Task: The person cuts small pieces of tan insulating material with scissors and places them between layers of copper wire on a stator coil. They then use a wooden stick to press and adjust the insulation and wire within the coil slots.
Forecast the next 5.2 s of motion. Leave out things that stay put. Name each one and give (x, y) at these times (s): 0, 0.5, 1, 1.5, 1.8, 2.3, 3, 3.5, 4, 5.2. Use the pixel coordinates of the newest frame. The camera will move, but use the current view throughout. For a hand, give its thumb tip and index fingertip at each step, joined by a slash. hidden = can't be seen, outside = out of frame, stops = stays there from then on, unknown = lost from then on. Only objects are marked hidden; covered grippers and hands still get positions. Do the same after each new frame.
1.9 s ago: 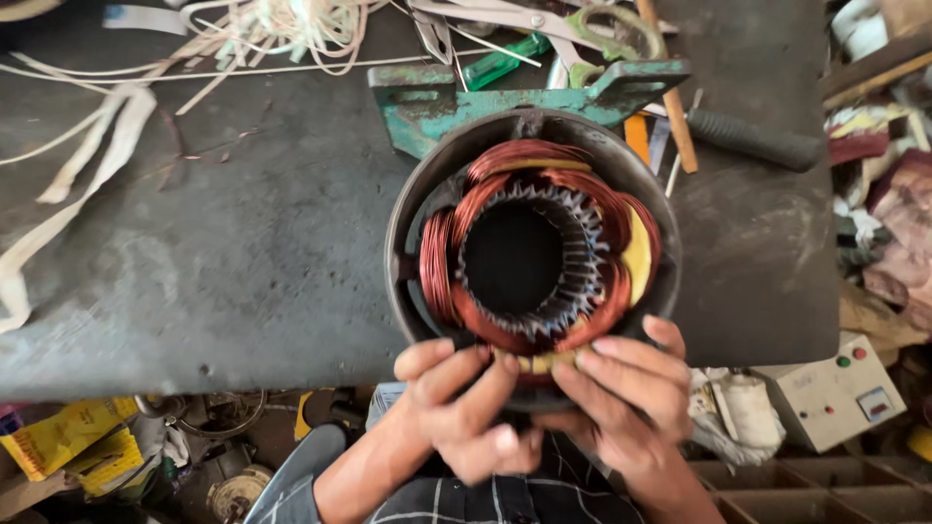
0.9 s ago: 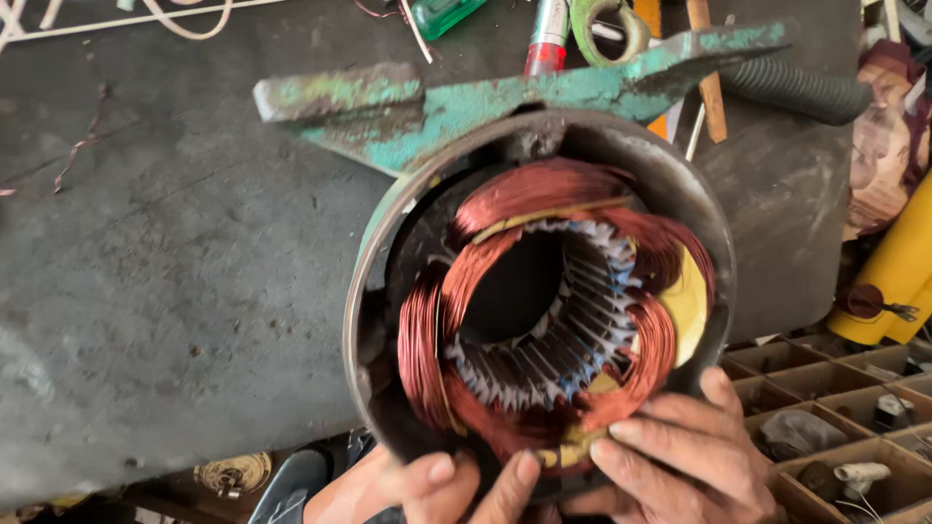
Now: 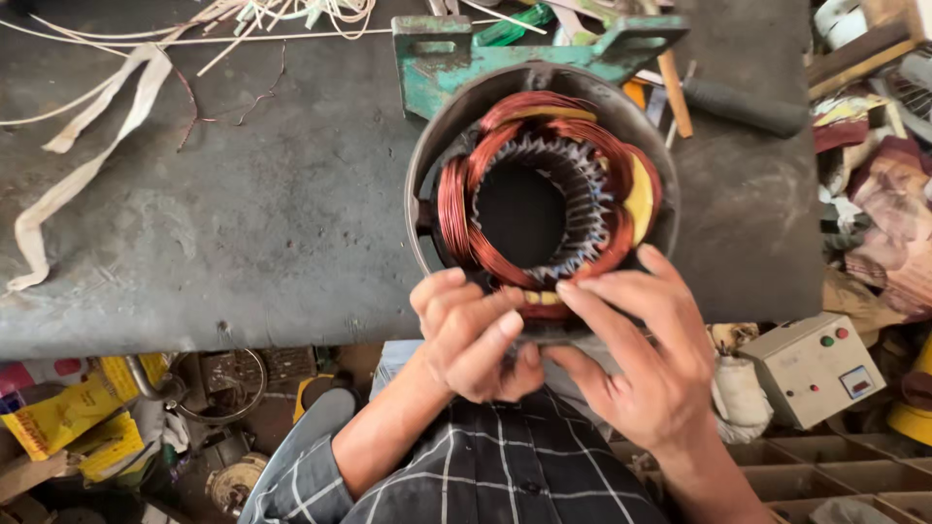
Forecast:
wooden stick: (663, 51) (663, 51) (663, 51) (663, 51) (669, 28) (877, 79) (837, 322) (787, 321) (799, 313) (781, 317)
left hand: (533, 339)/(509, 317) (529, 353)/(512, 333) (535, 363)/(547, 306) (545, 365)/(601, 254) (545, 350)/(587, 251) (539, 338)/(590, 236) (540, 331)/(588, 225) (540, 334)/(599, 225) (545, 350)/(596, 227) (537, 378)/(600, 246)
right hand: (543, 341)/(569, 288) (592, 368)/(579, 319) (590, 375)/(588, 327) (615, 347)/(615, 322) (697, 147)/(725, 97) outside outside outside outside outside

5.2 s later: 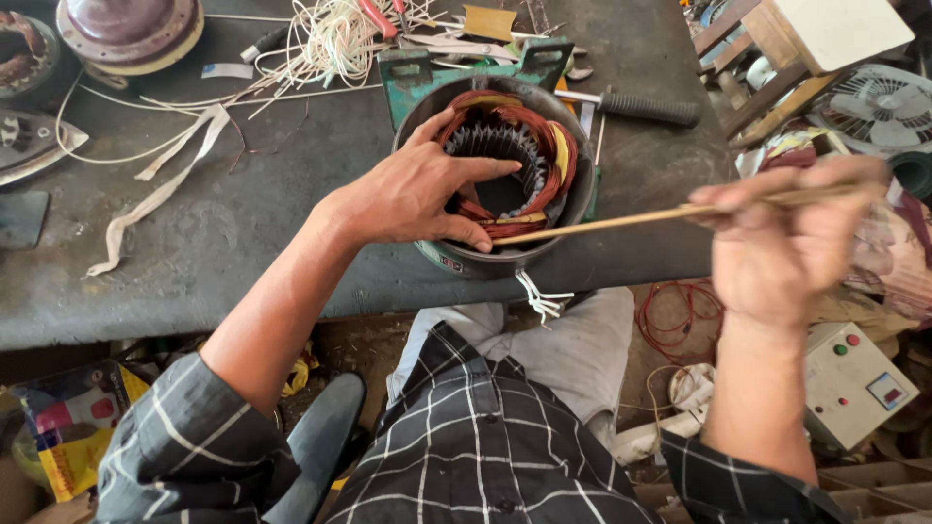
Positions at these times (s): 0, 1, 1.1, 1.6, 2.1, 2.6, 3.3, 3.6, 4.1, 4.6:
wooden stick: (677, 214) (680, 224) (687, 226) (688, 226) (651, 176) (634, 187) (637, 187) (646, 199) (639, 191) (631, 184)
left hand: (487, 254)/(518, 157) (489, 236)/(516, 155) (490, 238)/(516, 154) (492, 237)/(524, 148) (496, 232)/(523, 147) (496, 241)/(523, 152) (493, 242)/(522, 150) (492, 248)/(520, 159) stops
right hand: (766, 196)/(811, 176) (794, 220)/(828, 209) (801, 223)/(823, 216) (782, 245)/(792, 238) (647, 200)/(660, 192) (645, 199)/(654, 190) (636, 197)/(652, 185) (631, 209)/(650, 193) (592, 204)/(594, 196) (589, 197)/(601, 185)

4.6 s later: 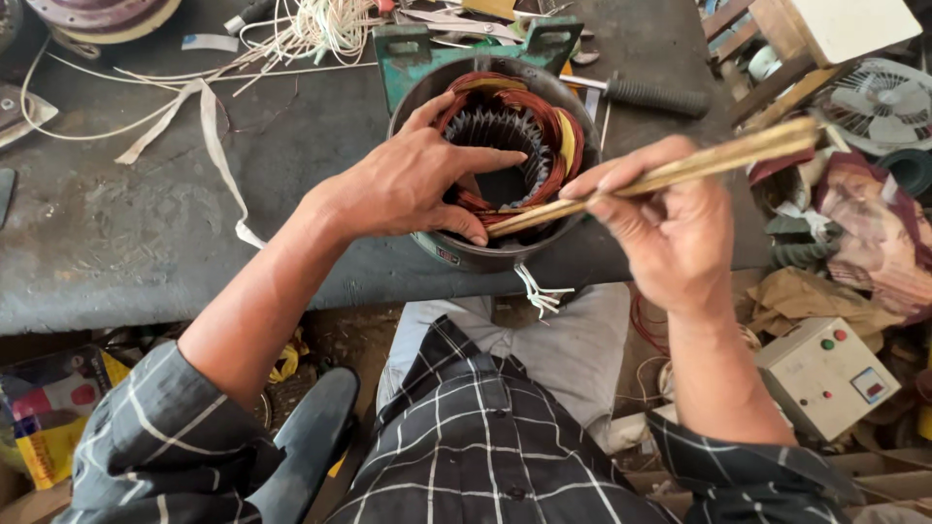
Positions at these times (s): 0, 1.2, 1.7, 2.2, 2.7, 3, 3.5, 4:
wooden stick: (648, 182) (646, 217) (639, 210) (653, 186) (846, 287) (755, 304) (691, 293) (656, 289)
left hand: (487, 246)/(527, 146) (480, 243)/(519, 151) (484, 245)/(521, 147) (488, 242)/(525, 143) (514, 237)/(549, 140) (592, 198)/(614, 99) (629, 148)/(649, 69) (634, 133)/(651, 53)
right hand: (599, 193)/(613, 180) (653, 227)/(672, 218) (633, 216)/(660, 209) (635, 197)/(661, 186) (847, 268)/(910, 285) (729, 270)/(792, 303) (662, 264)/(711, 296) (626, 268)/(660, 297)

